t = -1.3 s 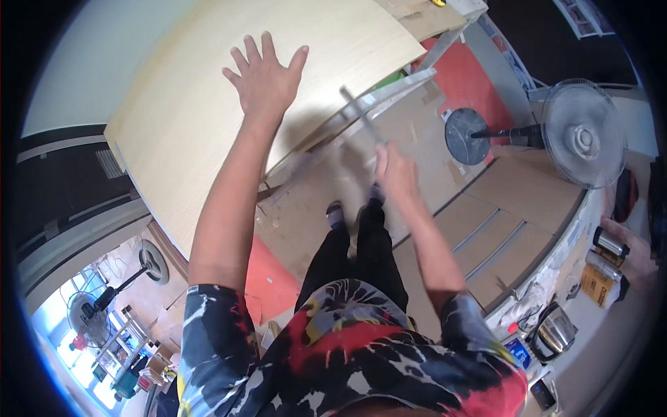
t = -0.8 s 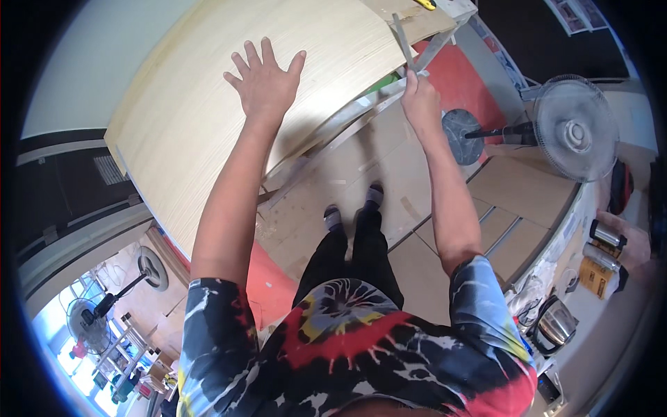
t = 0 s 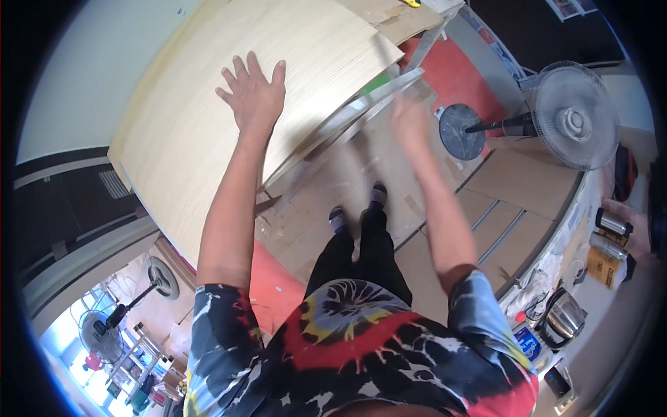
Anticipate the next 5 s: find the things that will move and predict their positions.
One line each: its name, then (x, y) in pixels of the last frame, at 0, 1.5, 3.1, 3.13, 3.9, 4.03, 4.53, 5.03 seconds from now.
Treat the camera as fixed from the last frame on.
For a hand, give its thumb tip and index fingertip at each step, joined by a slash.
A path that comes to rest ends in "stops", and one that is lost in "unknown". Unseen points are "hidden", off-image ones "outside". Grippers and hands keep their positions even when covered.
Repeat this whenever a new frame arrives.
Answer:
metal file with red and black handle: (390, 81) (393, 48) (362, 119) (358, 111) (385, 65) (387, 78) (429, 104) (375, 116)
left hand: (279, 68)/(243, 58) (313, 51)/(277, 39) (306, 54)/(269, 43) (306, 53)/(270, 42) (309, 54)/(272, 42) (310, 54)/(272, 43) (314, 53)/(276, 41) (308, 56)/(272, 45)
right hand: (380, 118)/(381, 126) (390, 78)/(394, 83) (371, 114)/(379, 117) (367, 111)/(376, 114) (382, 94)/(388, 97) (391, 103)/(396, 106) (418, 122)/(420, 133) (385, 122)/(390, 130)

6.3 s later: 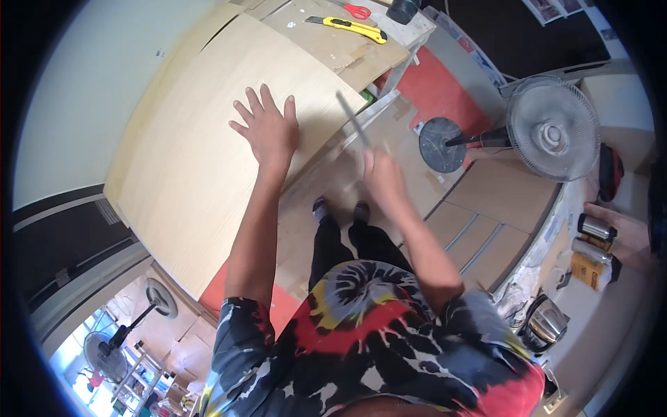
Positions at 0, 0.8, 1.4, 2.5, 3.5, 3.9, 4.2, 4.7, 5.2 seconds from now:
metal file with red and black handle: (362, 136) (358, 157) (367, 90) (349, 128) (363, 145) (361, 144) (358, 145) (355, 139) (369, 132)
left hand: (290, 100)/(260, 88) (295, 104)/(272, 87) (333, 157)/(324, 119) (303, 91)/(267, 82) (315, 96)/(266, 85) unknown
right hand: (366, 153)/(372, 160) (365, 165)/(370, 171) (361, 101)/(363, 104) (360, 136)/(357, 150) (374, 153)/(372, 166) (371, 148)/(366, 161) (371, 149)/(369, 160) (372, 149)/(371, 162) (374, 143)/(372, 148)

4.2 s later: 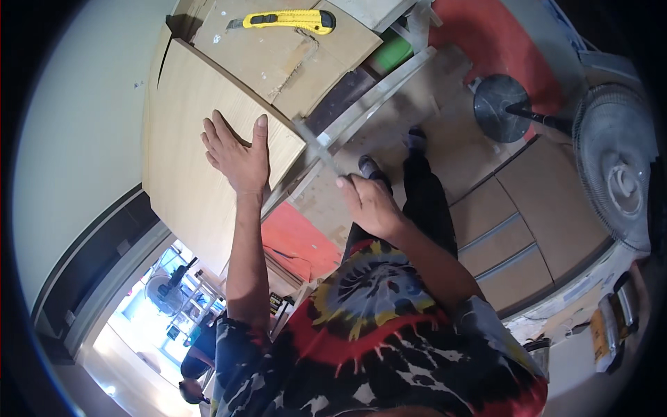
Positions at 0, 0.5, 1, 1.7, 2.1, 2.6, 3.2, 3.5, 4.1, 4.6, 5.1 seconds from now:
metal file with red and black handle: (329, 163) (326, 155) (345, 144) (313, 142) (419, 99) (343, 87) (360, 86) (370, 83) (312, 40) outside outside
yellow utility knife: (287, 19) (287, 19) (287, 19) (287, 19) (287, 19) (287, 19) (287, 19) (287, 19) (287, 19) (278, 12) (320, 90)
right hand: (337, 175)/(342, 181) (337, 176)/(344, 184) (340, 168)/(344, 168) (327, 143)/(320, 132) (407, 125)/(412, 122) (313, 110)/(325, 110) (336, 104)/(354, 100) (349, 99)/(360, 107) (301, 63)/(312, 54) (286, 19)/(279, 2) (305, 61)/(310, 44)

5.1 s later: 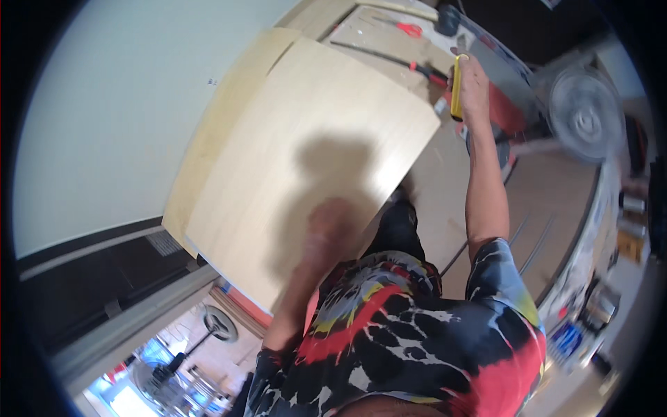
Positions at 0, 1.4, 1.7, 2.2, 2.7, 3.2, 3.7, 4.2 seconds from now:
yellow utility knife: (457, 83) hidden (348, 267) (338, 283) (328, 298) (320, 312) hidden hidden
left hand: (349, 227)/(342, 205) (288, 207)/(271, 180) (286, 205)/(269, 179) (281, 214)/(266, 188) (288, 202)/(271, 175) (287, 200)/(271, 173) (279, 211)/(265, 184) (280, 208)/(266, 183)
right hand: (454, 65)/(448, 60) (401, 173)/(405, 168) (338, 255)/(339, 249) (445, 110)/(445, 109) (345, 240)/(346, 235) (307, 293)/(306, 291) (440, 121)/(440, 117) (409, 154)/(408, 149)

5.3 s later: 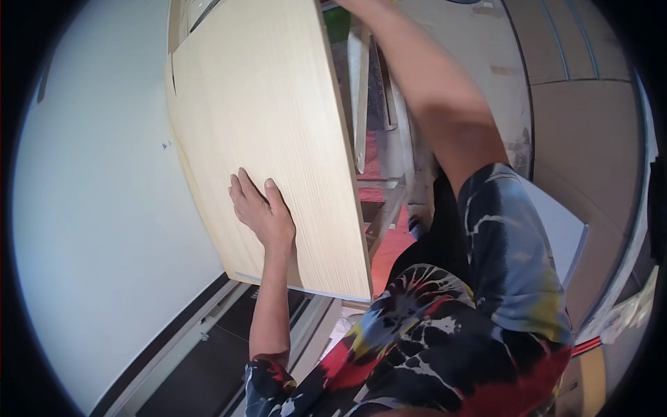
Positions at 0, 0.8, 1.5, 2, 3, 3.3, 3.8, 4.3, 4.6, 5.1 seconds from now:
metal file with red and black handle: (208, 10) (208, 10) (208, 10) (208, 10) outside outside (405, 248) (390, 255) (409, 268) (377, 220)
yellow utility knife: hidden hidden hidden (452, 225) outside stops
left hand: (268, 183)/(240, 173) (274, 173)/(243, 166) (277, 165)/(245, 158) (380, 237)/(351, 213) outside (387, 117)/(345, 101) (387, 297)/(368, 299) (343, 271)/(320, 275) (344, 277)/(324, 273) (345, 276)/(325, 270)
right hand: outside (348, 103)/(342, 95) (365, 161)/(361, 152) (457, 199)/(456, 199) outside outside (441, 229)/(415, 226) (420, 235)/(391, 240) (435, 244)/(409, 248) (424, 211)/(395, 210)

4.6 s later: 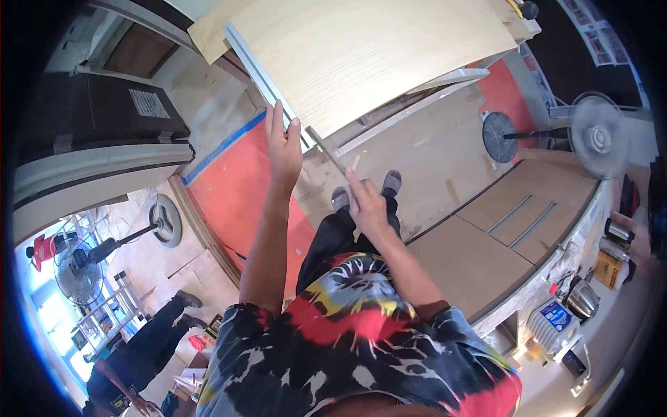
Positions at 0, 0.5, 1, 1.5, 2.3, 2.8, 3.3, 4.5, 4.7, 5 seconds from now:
metal file with red and black handle: (341, 169) (387, 118) (358, 120) (357, 156) (426, 112) (489, 58) (449, 87) (569, 90) (570, 113) (551, 108)
left hand: (294, 120)/(279, 102) (295, 120)/(283, 101) (294, 119)/(282, 100) (288, 121)/(277, 107) (361, 112)/(331, 70) (363, 110)/(335, 67) (369, 109)/(342, 67) (390, 110)/(377, 70) (467, 72)/(469, 48) (498, 85)/(495, 72)
right hand: (360, 182)/(353, 160) (388, 156)/(384, 131) (367, 159)/(363, 131) (380, 165)/(375, 143) (428, 141)/(417, 119) (458, 100)/(457, 79) (447, 122)/(443, 100) (531, 109)/(535, 100) (539, 132)/(542, 125) (513, 121)/(519, 110)

